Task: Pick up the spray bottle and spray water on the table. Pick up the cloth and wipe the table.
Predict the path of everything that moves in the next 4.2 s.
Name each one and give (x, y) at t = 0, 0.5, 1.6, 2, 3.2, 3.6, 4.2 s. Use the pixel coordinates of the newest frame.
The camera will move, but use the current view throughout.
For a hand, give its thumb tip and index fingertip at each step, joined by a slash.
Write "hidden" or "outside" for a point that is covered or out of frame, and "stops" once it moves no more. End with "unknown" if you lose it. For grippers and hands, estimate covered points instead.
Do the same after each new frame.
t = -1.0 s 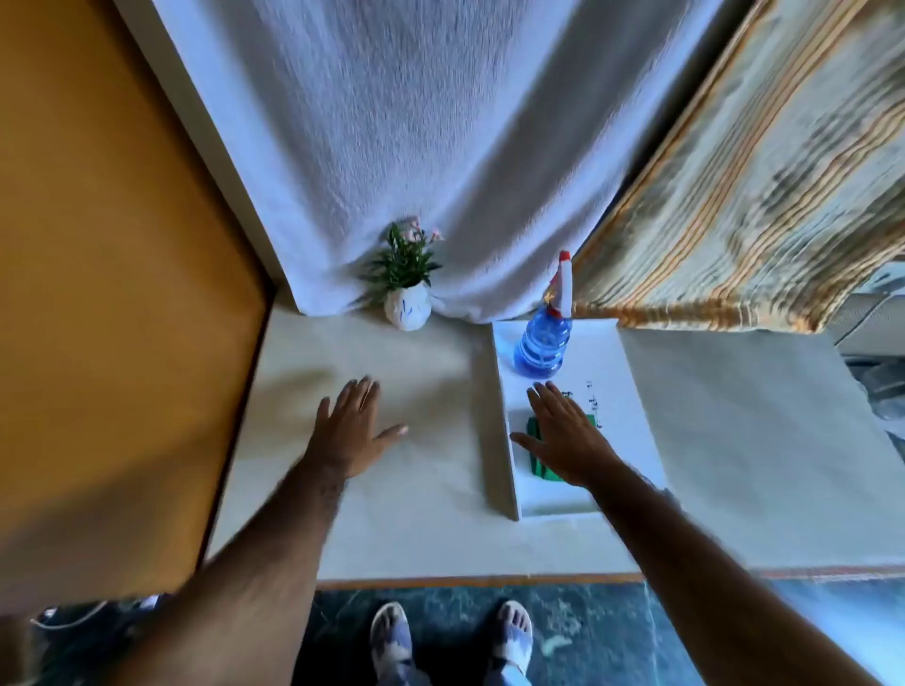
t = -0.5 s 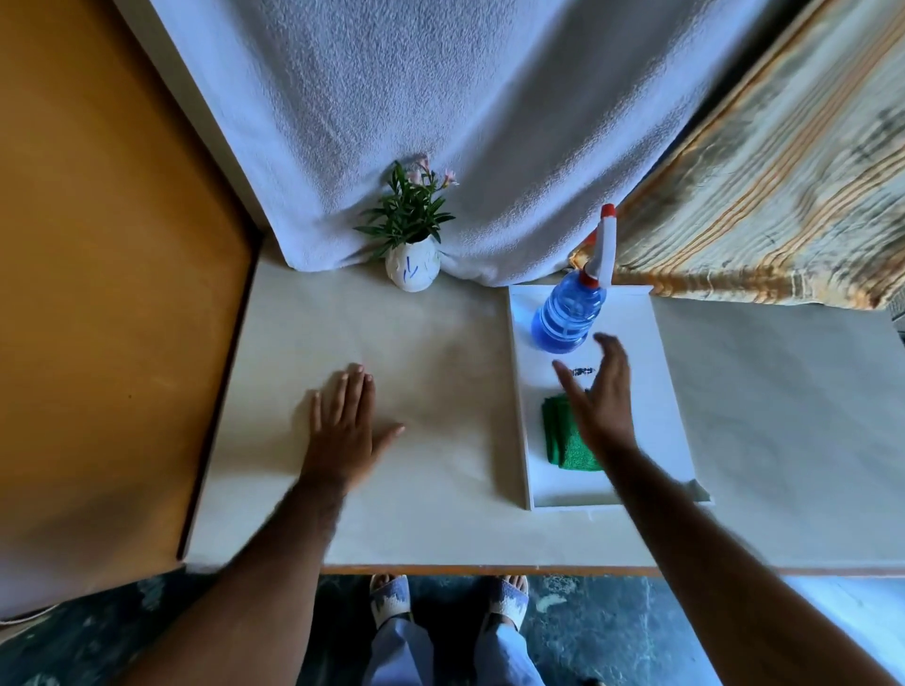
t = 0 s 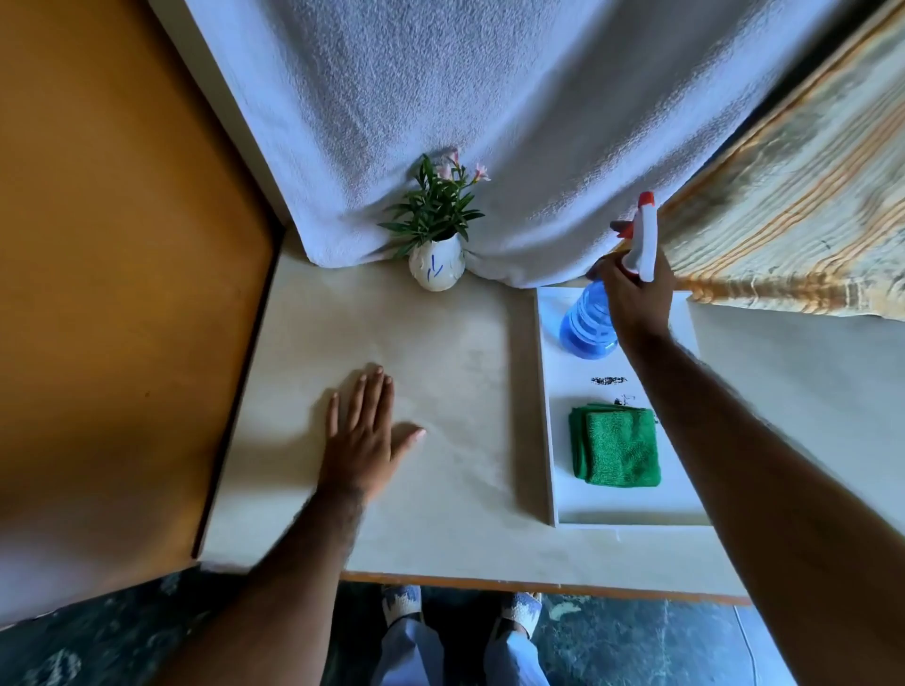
blue spray bottle: (604, 303) (483, 381) (574, 300) (609, 313) (619, 314) stops
folded green cloth: (615, 446) (615, 446) (615, 446) (615, 446) (606, 426) (477, 387) (427, 288)
right hand: (602, 274)/(609, 235) (456, 325)/(453, 322) (588, 254)/(585, 241) (623, 263)/(630, 256) (620, 449)/(605, 401) (480, 390)/(461, 372) (435, 300)/(413, 296)

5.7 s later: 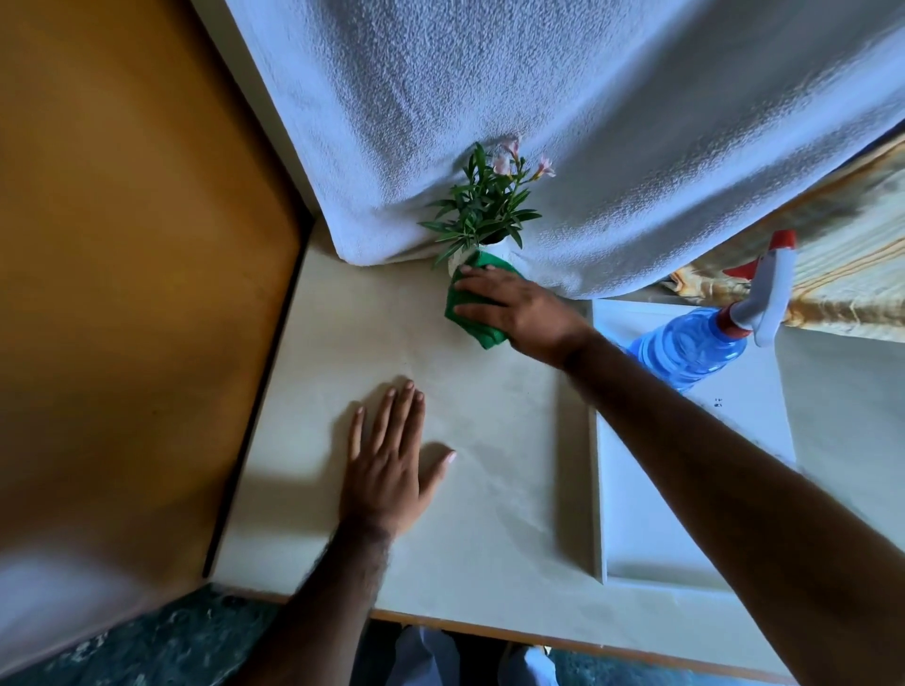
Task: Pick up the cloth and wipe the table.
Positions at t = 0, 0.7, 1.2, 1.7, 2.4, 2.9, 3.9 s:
folded green cloth: (484, 298) (483, 298) (473, 306) (472, 319) (461, 320) (489, 357) (676, 492)
right hand: (486, 305)/(462, 308) (504, 312)/(460, 305) (477, 312)/(449, 312) (483, 325)/(450, 322) (484, 332)/(441, 318) (509, 373)/(470, 349) (617, 523)/(668, 452)

